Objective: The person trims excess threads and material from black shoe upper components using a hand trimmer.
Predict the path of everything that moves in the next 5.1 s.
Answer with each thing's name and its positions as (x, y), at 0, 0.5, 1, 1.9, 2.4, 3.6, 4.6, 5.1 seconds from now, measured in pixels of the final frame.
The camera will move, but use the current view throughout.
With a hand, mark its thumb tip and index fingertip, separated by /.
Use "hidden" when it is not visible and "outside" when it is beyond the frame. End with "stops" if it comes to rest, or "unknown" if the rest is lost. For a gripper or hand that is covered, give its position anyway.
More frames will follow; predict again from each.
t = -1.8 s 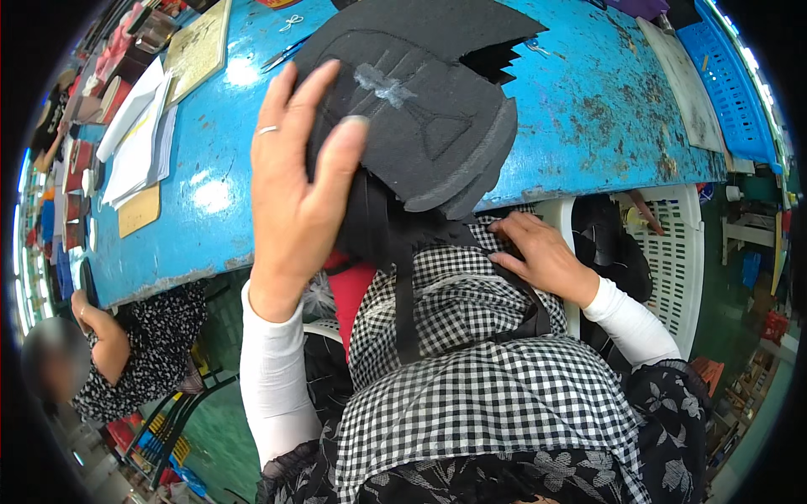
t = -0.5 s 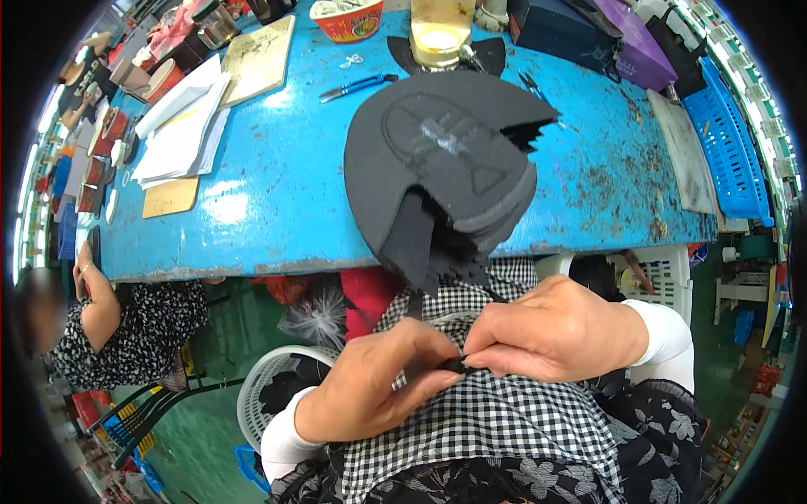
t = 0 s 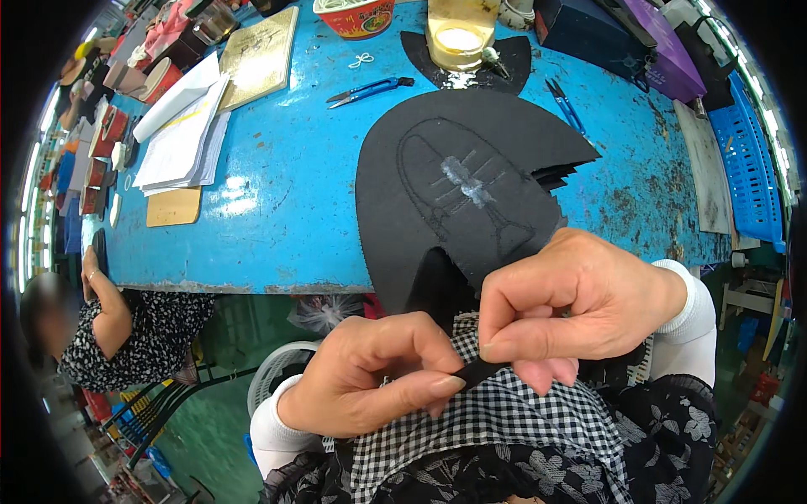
stack of black shoe uppers: (454, 202) (454, 202) (454, 202) (476, 235) (453, 247) stops
black fabric tape: (477, 370) (462, 366) (449, 406) (353, 261) (373, 210) (481, 212) (482, 179) (488, 178)
blue thread snips: (566, 108) (566, 108) (566, 108) (566, 108) (556, 98) (548, 240) (537, 191) (568, 182)
black shoe upper: (460, 183) (460, 183) (460, 183) (476, 240) (495, 228) stops
left hand: (442, 384)/(447, 378) (423, 373)/(412, 363) (386, 383)/(362, 379) (387, 251)/(376, 252) (427, 248)/(422, 220) (474, 209)/(457, 190) (476, 187)/(468, 184) (480, 177)/(472, 179)
right hand: (491, 347)/(498, 358) (475, 353)/(477, 340) (554, 259)/(543, 243) (553, 242)/(535, 205) (552, 103)/(562, 105) (544, 267)/(555, 252) (534, 200)/(551, 193) (528, 195)/(552, 198)

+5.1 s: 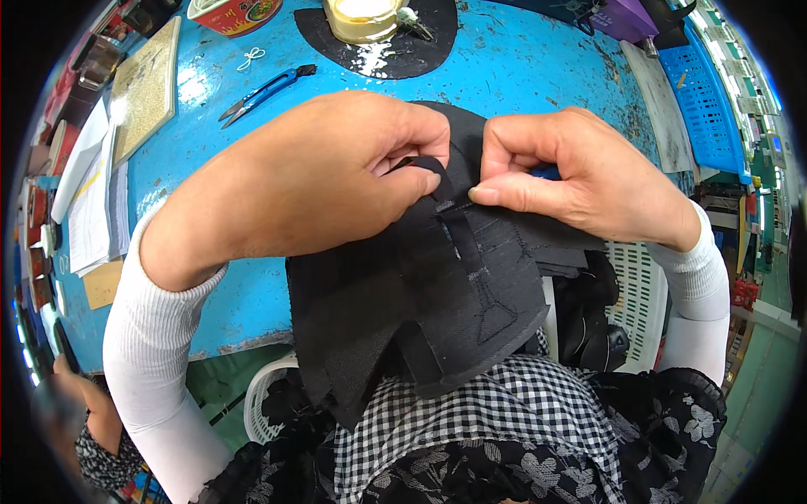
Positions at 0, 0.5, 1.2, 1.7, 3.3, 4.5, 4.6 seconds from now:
black fabric tape: (426, 168) (287, 281) (265, 261) (244, 240) (419, 220) (402, 171) (401, 168)
blue thread snips: (536, 174) (478, 208) (485, 153) (407, 281) (520, 263) (508, 181) (514, 180)
black shoe upper: (451, 239) (451, 239) (451, 239) (412, 203) (536, 110) stops
left hand: (420, 182)/(410, 186) (404, 353)/(414, 347) (414, 316)/(413, 307) (210, 201)/(243, 180) (431, 260)/(419, 240) (395, 196)/(397, 181) (395, 193)/(395, 178)
right hand: (484, 192)/(513, 187) (473, 227)/(472, 203) (471, 185)/(472, 164) (438, 291)/(437, 234) (524, 271)/(530, 250) (475, 206)/(492, 175) (477, 206)/(495, 173)

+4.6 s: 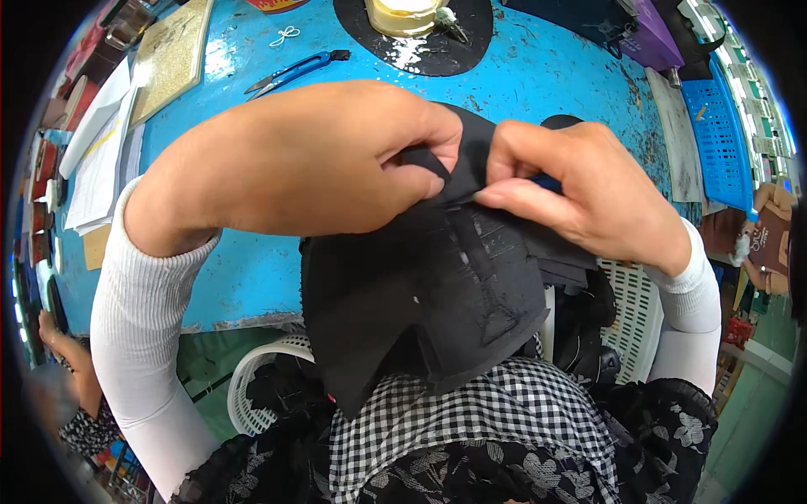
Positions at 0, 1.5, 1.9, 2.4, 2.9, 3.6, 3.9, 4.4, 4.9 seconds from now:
black fabric tape: (425, 161) (425, 216) (440, 228) (454, 230) (418, 172) (415, 170) (449, 92) (214, 183) (266, 134)
blue thread snips: (536, 183) (665, 180) (578, 254) (510, 283) (482, 218) (508, 189) (399, 316) (415, 302) (654, 130)
black shoe upper: hidden (453, 239) (453, 239) (453, 239) (453, 239) (453, 239) (453, 239) (433, 212) (563, 101)
left hand: (416, 184)/(418, 170) (436, 260)/(433, 246) (446, 275)/(446, 262) (447, 244)/(436, 219) (415, 203)/(404, 188) (408, 198)/(405, 184) (424, 98)/(420, 91) (233, 7)/(226, 33) (235, 144)/(226, 137)
right hand: (493, 207)/(513, 178) (658, 184)/(652, 179) (559, 264)/(563, 252) (522, 275)/(529, 256) (514, 217)/(521, 203) (493, 210)/(512, 184) (453, 296)/(444, 244) (447, 309)/(437, 254) (609, 138)/(595, 155)

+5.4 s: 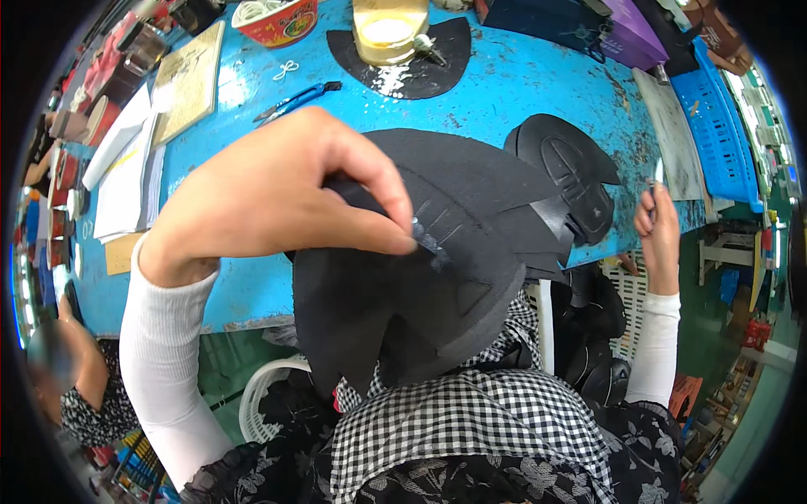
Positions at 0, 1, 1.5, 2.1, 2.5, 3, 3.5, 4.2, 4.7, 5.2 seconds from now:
black fabric tape: (357, 198) (364, 199) (365, 190) (203, 192) (349, 216) (391, 243) (386, 219) (369, 193) (226, 197) (188, 178)
blue thread snips: (657, 179) (469, 219) (460, 177) (399, 240) (644, 180) (533, 259) (481, 252) (474, 198) (363, 290) (341, 255)
black shoe upper: (431, 242) (431, 242) (431, 242) (379, 222) (576, 176) (565, 174) stops
black shoe upper: hidden hidden hidden hidden (415, 257) (415, 257) (415, 257) (415, 257) (415, 257) (414, 203)
left hand: (390, 234)/(384, 224) (376, 223)/(363, 214) (364, 220)/(360, 209) (223, 79)/(240, 66) (379, 256)/(372, 245) (400, 275)/(395, 263) (378, 243)/(365, 223) (366, 229)/(364, 217) (253, 75)/(276, 72) (133, 77)/(163, 43)
right hand: (655, 182)/(646, 186) (474, 228)/(476, 208) (435, 207)/(447, 178) (431, 243)/(427, 209) (653, 168)/(641, 165) (526, 264)/(527, 241) (487, 274)/(488, 255) (448, 225)/(461, 197) (411, 307)/(415, 259) (384, 275)/(393, 251)

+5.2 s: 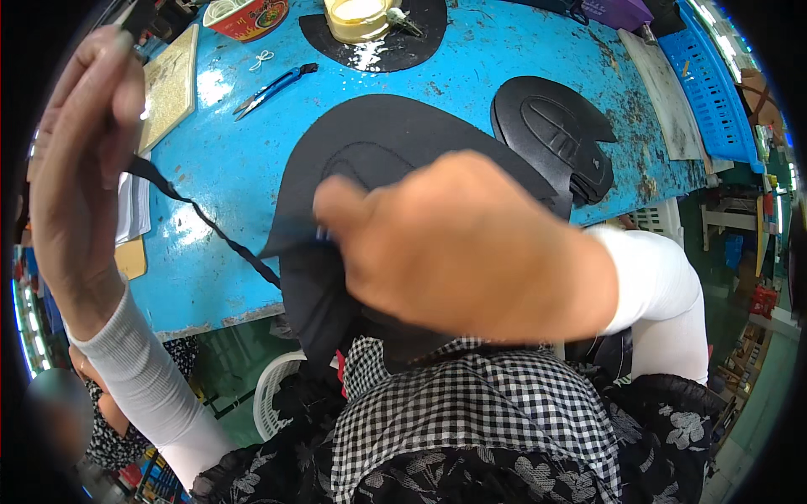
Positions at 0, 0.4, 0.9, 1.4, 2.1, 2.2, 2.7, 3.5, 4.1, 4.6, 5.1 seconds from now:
black fabric tape: (158, 179) (338, 189) (381, 198) (368, 200) (351, 169) (356, 166) (346, 156) (290, 107) (364, 204) (342, 178) (337, 177)
blue thread snips: (315, 234) (441, 216) (585, 204) (463, 250) (467, 214) (432, 199) (441, 151) (544, 137) (614, 134) (451, 207) (426, 158)
black shoe upper: (385, 170) (592, 135) (523, 118) (523, 118) (523, 118) (523, 118) (523, 118) hidden hidden hidden hidden
black shoe upper: hidden (417, 232) (417, 232) (417, 232) (417, 232) (417, 232) (417, 232) (543, 82) (557, 158) stops
left hand: (95, 93)/(121, 56) (359, 239)/(358, 224) (380, 228)/(381, 212) (373, 240)/(372, 220) (352, 200)/(351, 179) (358, 191)/(357, 172) (347, 184)/(351, 174) (251, 129)/(241, 131) (381, 235)/(371, 224) (354, 202)/(344, 192) (341, 206)/(338, 192)
right hand: (363, 251)/(370, 224) (648, 127)/(628, 118) (558, 197)/(547, 165) (472, 243)/(465, 224) (475, 225)/(470, 202) (464, 193)/(457, 173) (434, 170)/(442, 145) (602, 90)/(590, 52) (602, 148)/(598, 130) (457, 220)/(457, 197) (414, 184)/(420, 152)

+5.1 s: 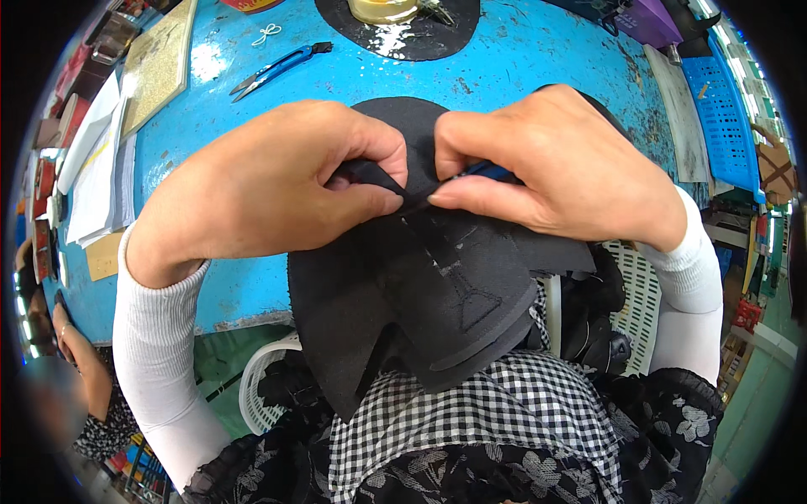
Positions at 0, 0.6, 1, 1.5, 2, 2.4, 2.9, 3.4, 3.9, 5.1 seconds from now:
black fabric tape: (372, 175) (177, 220) (325, 293) hidden hidden hidden (122, 242) (329, 215) (447, 252) (406, 203)
blue thread snips: (477, 169) (606, 160) (654, 162) (639, 159) (629, 157) (637, 153) (642, 194) (659, 179) (575, 227) (509, 270)
black shoe upper: (429, 233) (414, 219) (617, 72) (595, 102) (599, 109) (615, 104) (589, 170) (597, 145) stops
left hand: (374, 210)/(371, 193) (128, 83)/(153, 58) unknown
right hand: (461, 195)/(471, 161) (381, 298)/(391, 267) (670, 109)/(661, 90) (624, 139)/(617, 127) (626, 141)/(615, 124) (634, 141)/(626, 132) (639, 187)/(622, 179) (650, 182)/(643, 172) (557, 246)/(562, 231) (518, 270)/(525, 251)

